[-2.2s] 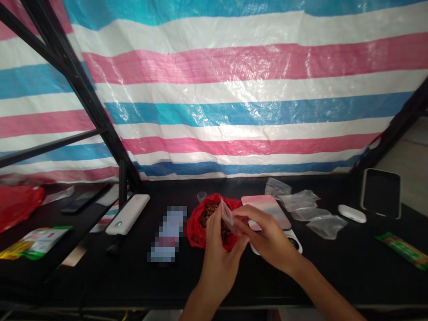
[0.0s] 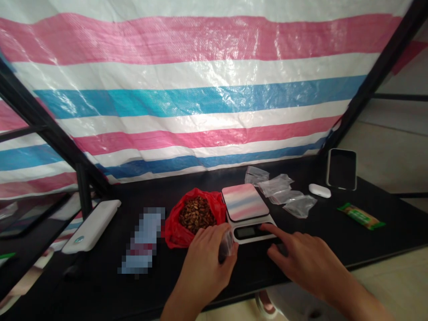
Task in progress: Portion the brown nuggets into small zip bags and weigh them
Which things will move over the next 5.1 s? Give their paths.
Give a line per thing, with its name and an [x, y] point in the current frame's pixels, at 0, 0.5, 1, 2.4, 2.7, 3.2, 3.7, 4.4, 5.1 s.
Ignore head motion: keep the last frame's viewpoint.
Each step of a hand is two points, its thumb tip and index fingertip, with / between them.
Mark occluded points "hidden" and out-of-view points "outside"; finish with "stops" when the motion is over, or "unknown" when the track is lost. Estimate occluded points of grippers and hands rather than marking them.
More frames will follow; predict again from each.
small clear zip bag: [227, 243] [233, 244] [223, 237] [195, 226] [191, 225] [203, 230] [168, 233] [170, 240] [177, 228]
small clear plastic scoop cup: [282, 249] [296, 241] [294, 245] [288, 249] [288, 243] [264, 231] [202, 208] [201, 211] [199, 213]
left hand: [232, 243]/[233, 229] [239, 243]/[238, 230] [232, 233]/[227, 221] [205, 227]/[195, 209] [199, 222]/[192, 210] [209, 234]/[202, 212] [176, 222]/[172, 217] [187, 230]/[176, 231] [188, 226]/[181, 223]
right hand: [273, 241]/[261, 226] [284, 233]/[274, 225] [281, 236]/[271, 227] [281, 242]/[271, 226] [280, 240]/[271, 226] [253, 237]/[257, 224] [206, 210]/[200, 206] [210, 207]/[204, 207] [205, 214]/[195, 212]

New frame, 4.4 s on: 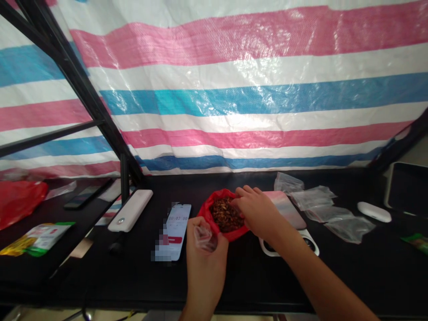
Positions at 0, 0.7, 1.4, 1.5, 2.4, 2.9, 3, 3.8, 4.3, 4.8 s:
small clear zip bag: [204, 236] [207, 225] [210, 221] [211, 222] [212, 228] [207, 229] [210, 227] [204, 222] [202, 222] [210, 224]
small clear plastic scoop cup: [229, 211] [227, 214] [228, 204] [225, 207] [216, 221] [228, 202] [229, 201] [227, 214] [223, 208] [212, 214]
left hand: [219, 229]/[210, 229] [218, 225]/[212, 220] [216, 215]/[214, 208] [217, 216]/[215, 208] [223, 219]/[218, 209] [215, 221]/[209, 217] [217, 222]/[214, 219] [216, 222]/[209, 214] [208, 215]/[201, 208] [217, 217]/[209, 205]
right hand: [241, 210]/[232, 208] [234, 215]/[222, 212] [232, 208]/[224, 199] [231, 211]/[221, 205] [226, 222]/[205, 221] [237, 205]/[225, 201] [237, 205]/[226, 200] [233, 216]/[220, 209] [229, 209]/[219, 200] [225, 217]/[201, 212]

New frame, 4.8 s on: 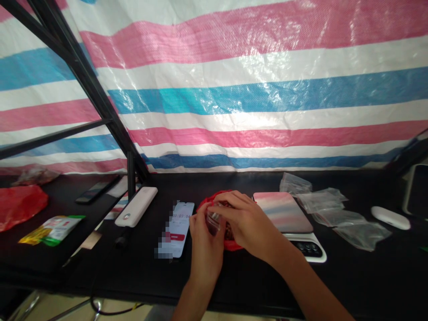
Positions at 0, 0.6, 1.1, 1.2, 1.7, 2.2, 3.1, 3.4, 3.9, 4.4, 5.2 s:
small clear zip bag: [213, 224] [204, 238] [215, 240] [213, 240] [210, 232] [209, 227] [213, 226] [213, 227] [204, 227] [204, 219] [198, 223]
small clear plastic scoop cup: [215, 214] [238, 216] [237, 216] [234, 215] [231, 218] [226, 218] [219, 215] [217, 214] [232, 209] [231, 213] [225, 219]
left hand: [219, 217]/[212, 204] [215, 227]/[203, 211] [222, 234]/[212, 215] [219, 233]/[210, 214] [219, 225]/[211, 212] [219, 221]/[212, 210] [224, 219]/[214, 206] [223, 219]/[216, 206] [213, 220]/[208, 214] [214, 223]/[211, 214] [212, 222]/[205, 216]
right hand: [227, 217]/[203, 211] [250, 218]/[229, 215] [248, 220]/[233, 215] [245, 221]/[230, 216] [239, 223]/[225, 217] [235, 223]/[221, 214] [232, 215]/[215, 207] [227, 222]/[204, 218] [241, 213]/[226, 204] [237, 216]/[227, 211] [231, 224]/[217, 218]

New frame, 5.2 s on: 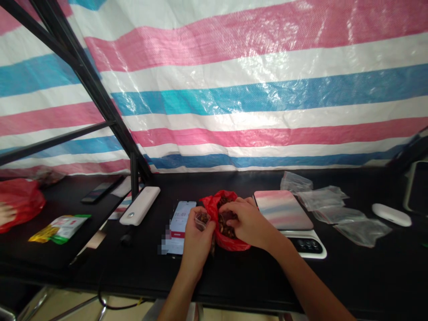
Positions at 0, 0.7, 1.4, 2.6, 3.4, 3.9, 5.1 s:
small clear zip bag: [201, 220] [206, 227] [205, 223] [227, 220] [287, 210] [289, 212] [281, 209]
small clear plastic scoop cup: [227, 217] [214, 218] [230, 213] hidden [230, 211] stops
left hand: [214, 220]/[207, 214] [214, 222]/[207, 210] [214, 217]/[205, 209] [226, 223]/[220, 201] [234, 222]/[242, 222] [278, 267]/[292, 268] [284, 286]/[307, 300]
right hand: [232, 222]/[219, 216] [223, 218]/[207, 213] [235, 215]/[224, 208] [234, 207]/[230, 209] [282, 189]/[279, 190] [309, 182]/[299, 183] [279, 211]/[277, 194]

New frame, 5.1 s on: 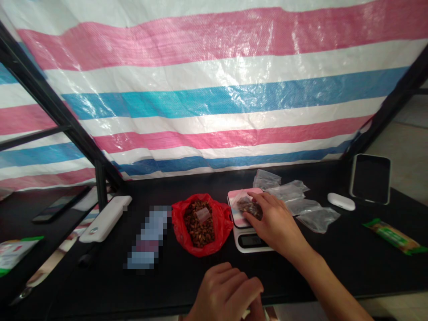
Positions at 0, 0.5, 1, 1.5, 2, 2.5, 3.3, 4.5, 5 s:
small clear zip bag: [249, 208] [210, 216] [221, 207] [246, 204] [249, 206] [248, 206] [217, 215] [255, 208] [254, 207]
left hand: [243, 285]/[262, 296] [222, 293]/[240, 302] [217, 293]/[232, 295] [236, 288]/[251, 296] [247, 289]/[265, 297] [246, 289]/[263, 297] [237, 288]/[252, 294] [247, 290]/[265, 296] [253, 290]/[269, 299]
right hand: [248, 209]/[246, 193] [220, 221]/[204, 202] [224, 210]/[219, 191] [255, 201]/[252, 183] [268, 194]/[265, 183] [257, 200]/[253, 187] [220, 217]/[212, 203] [274, 192]/[270, 185] [267, 195]/[260, 191]

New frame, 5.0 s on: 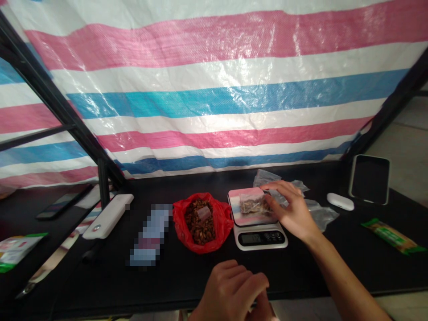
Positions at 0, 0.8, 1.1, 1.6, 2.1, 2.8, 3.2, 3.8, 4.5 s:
small clear zip bag: [255, 206] [220, 216] [222, 215] [254, 201] [247, 202] [256, 201] [255, 202] [257, 201] [252, 202]
left hand: [253, 286]/[269, 294] [242, 287]/[258, 291] [241, 290]/[255, 294] [251, 284]/[266, 292] [250, 281]/[264, 286] [223, 223]/[228, 220] [234, 204]/[234, 198] [232, 203]/[235, 206] [214, 219]/[215, 219]
right hand: [267, 194]/[261, 190] [222, 215]/[214, 210] [220, 214]/[214, 209] [254, 197]/[252, 187] [243, 195]/[234, 190] [262, 199]/[256, 189] [257, 203]/[252, 191] [258, 199]/[253, 190] [261, 191]/[256, 185]

